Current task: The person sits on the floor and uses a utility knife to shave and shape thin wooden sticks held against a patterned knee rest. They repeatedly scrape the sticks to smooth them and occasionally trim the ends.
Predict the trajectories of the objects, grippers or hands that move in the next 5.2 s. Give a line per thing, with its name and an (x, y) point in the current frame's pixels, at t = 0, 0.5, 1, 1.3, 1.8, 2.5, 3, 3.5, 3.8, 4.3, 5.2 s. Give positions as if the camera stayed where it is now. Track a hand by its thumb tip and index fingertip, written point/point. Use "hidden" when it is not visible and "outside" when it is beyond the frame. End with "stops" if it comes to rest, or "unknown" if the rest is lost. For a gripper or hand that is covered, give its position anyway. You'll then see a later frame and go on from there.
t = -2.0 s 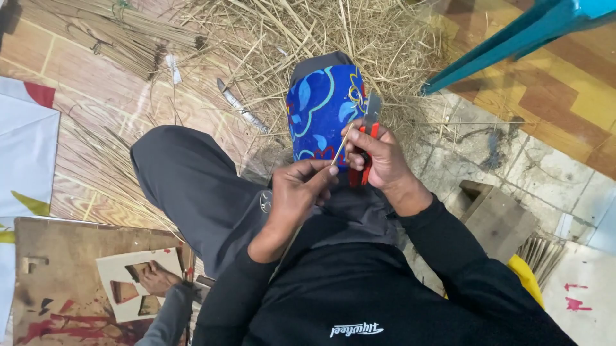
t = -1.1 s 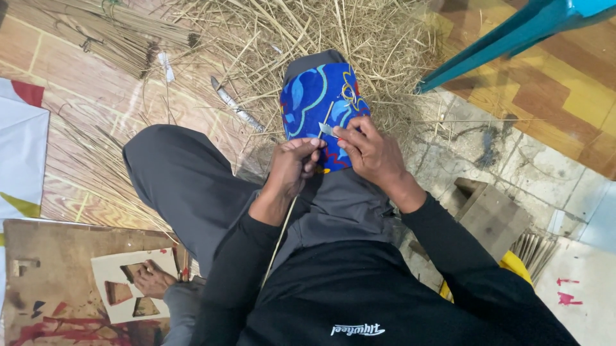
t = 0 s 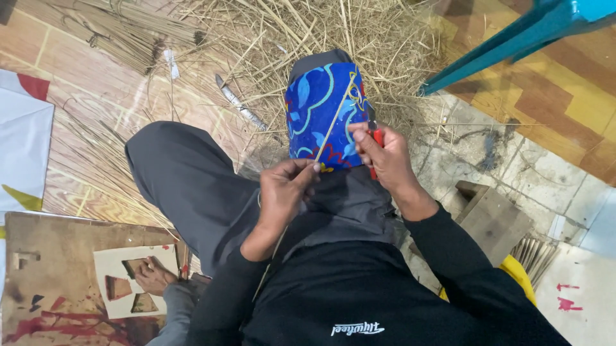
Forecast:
red utility knife: (375, 140) (370, 142) (365, 134) (351, 143) (352, 138) (352, 138) (350, 140) (351, 137) (353, 136) (346, 140) (348, 137)
thin wooden stick: (308, 183) (315, 190) (315, 174) (312, 173) (307, 183) (299, 199) (307, 184) (292, 213) (282, 220) (306, 169) (290, 208)
left hand: (317, 166)/(316, 165) (325, 179)/(323, 173) (317, 169)/(318, 163) (318, 161)/(319, 159) (307, 176)/(310, 176) (300, 193)/(303, 192) (310, 181)/(310, 176) (290, 214)/(293, 212) (280, 226)/(282, 224) (306, 168)/(309, 165) (286, 212)/(290, 208)
right hand: (357, 131)/(353, 127) (349, 126)/(354, 131) (354, 128)/(352, 113) (347, 145)/(341, 135) (347, 140)/(344, 130) (347, 140)/(343, 130) (346, 143)/(341, 133) (346, 139)/(344, 128) (347, 134)/(344, 124) (339, 143)/(332, 135) (339, 141)/(336, 130)

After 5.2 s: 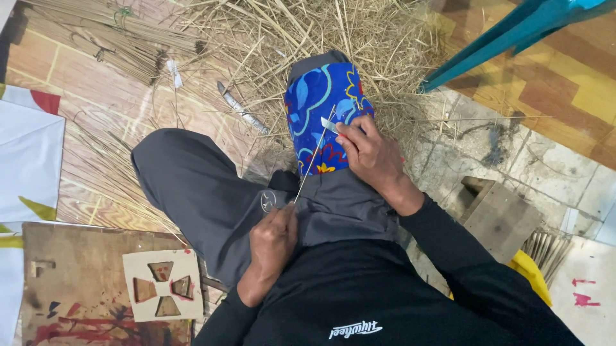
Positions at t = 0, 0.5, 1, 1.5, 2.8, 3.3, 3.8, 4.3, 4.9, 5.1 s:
red utility knife: (346, 136) (348, 130) (370, 140) (372, 138) (364, 131) (373, 124) (365, 131) (360, 139) (358, 143) (354, 147)
thin wooden stick: (293, 208) (287, 219) (300, 220) (299, 219) (310, 199) (312, 191) (311, 189) (310, 197) (309, 191) (308, 191)
left hand: (289, 212)/(293, 208) (289, 226)/(288, 222) (295, 227)/(302, 227) (295, 224)/(302, 225) (323, 175)/(326, 171) (325, 172)/(326, 170) (322, 166)/(323, 168) (324, 165)/(326, 169) (320, 165)/(326, 163) (318, 164)/(324, 163)
right hand: (338, 139)/(335, 129) (341, 133)/(342, 121) (355, 131)/(347, 129) (351, 131)/(356, 129) (349, 118)/(343, 123) (354, 116)/(353, 115) (343, 123)/(344, 118) (333, 137)/(333, 130) (336, 136)/(334, 134) (330, 147)/(326, 142)

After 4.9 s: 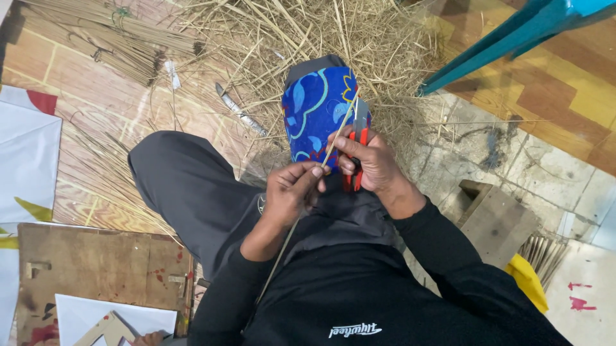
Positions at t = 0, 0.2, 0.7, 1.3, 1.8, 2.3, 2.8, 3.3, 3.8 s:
red utility knife: (357, 146) (353, 150) (347, 139) (340, 142) (340, 142) (339, 143) (340, 143) (340, 142) (345, 137)
thin wooden stick: (308, 194) (307, 194) (308, 181) (311, 174) (311, 174) (306, 177) (303, 182) (305, 180) (299, 192)
left hand: (319, 168)/(325, 166) (317, 166)/(323, 166) (319, 149)/(322, 146) (322, 145)/(324, 144) (320, 145)/(322, 145) (317, 149)/(321, 148) (316, 153)/(317, 152) (319, 150)/(320, 148) (310, 163)/(314, 161)

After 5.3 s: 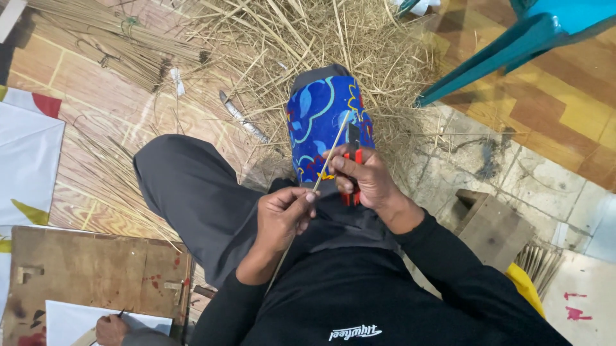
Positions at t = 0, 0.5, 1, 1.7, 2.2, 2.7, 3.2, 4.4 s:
red utility knife: (352, 163) (361, 150) (346, 167) (360, 141) (346, 147) (346, 144) (345, 144) (348, 155)
thin wooden stick: (307, 204) (315, 203) (316, 197) (303, 195) (306, 196) (301, 204) (296, 212) (299, 215)
left hand: (311, 195)/(315, 193) (318, 199)/(321, 198) (319, 192)/(324, 189) (318, 156)/(325, 164) (324, 148)/(329, 161) (320, 159)/(325, 169) (314, 166)/(318, 180) (304, 202)/(307, 198)
right hand: (333, 160)/(333, 154) (352, 141)/(346, 142) (333, 168)/(331, 166) (348, 138)/(353, 124) (341, 152)/(336, 141) (340, 149)/(337, 137) (339, 148)/(336, 136) (329, 145)/(330, 148)

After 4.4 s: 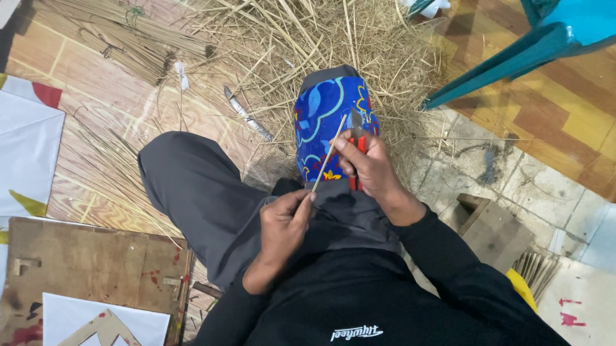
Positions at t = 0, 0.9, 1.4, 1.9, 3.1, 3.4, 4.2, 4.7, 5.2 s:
red utility knife: (357, 150) (352, 146) (350, 142) (351, 143) (329, 158) (337, 142) (347, 137) (345, 135) (353, 147)
thin wooden stick: (305, 210) (305, 199) (297, 209) (298, 207) (291, 205) (294, 207) (299, 198) (286, 211) (302, 190)
left hand: (311, 196)/(314, 192) (325, 150)/(329, 154) (316, 162)/(320, 166) (319, 161)/(323, 165) (296, 193)/(300, 189) (300, 193)/(303, 190) (325, 143)/(329, 146) (301, 179)/(305, 181) (310, 175)/(312, 173)
right hand: (338, 139)/(339, 142) (349, 148)/(341, 138) (347, 145)/(342, 138) (347, 145)/(342, 136) (304, 153)/(303, 153) (317, 135)/(317, 138) (343, 140)/(338, 132) (340, 138)/(339, 130) (334, 135)/(333, 131)

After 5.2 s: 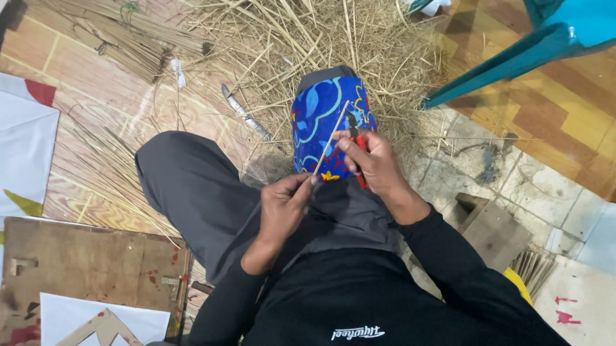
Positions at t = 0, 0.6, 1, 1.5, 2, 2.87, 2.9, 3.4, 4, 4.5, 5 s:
red utility knife: (358, 150) (324, 135) (336, 150) (342, 146) (339, 145) (306, 146) (307, 144) (327, 77) (321, 106) (331, 82) (338, 85)
thin wooden stick: (306, 194) (288, 206) (298, 201) (296, 212) (288, 222) (282, 209) (282, 209) (279, 194) (292, 152) (302, 125) (298, 147)
left hand: (313, 178)/(316, 176) (292, 178)/(295, 178) (312, 148)/(317, 152) (314, 156)/(318, 159) (301, 181)/(306, 184) (281, 193)/(283, 190) (282, 193)/(284, 190) (276, 198)/(280, 196) (285, 189)/(289, 187) (286, 197)/(290, 194) (285, 199)/(284, 195)
right hand: (339, 138)/(337, 134) (300, 123)/(301, 127) (330, 152)/(325, 144) (337, 149)/(331, 140) (334, 147)/(329, 140) (284, 145)/(289, 146) (284, 141)/(290, 142) (308, 62)/(306, 67) (298, 96)/(300, 96) (314, 67)/(307, 65) (320, 71)/(313, 66)

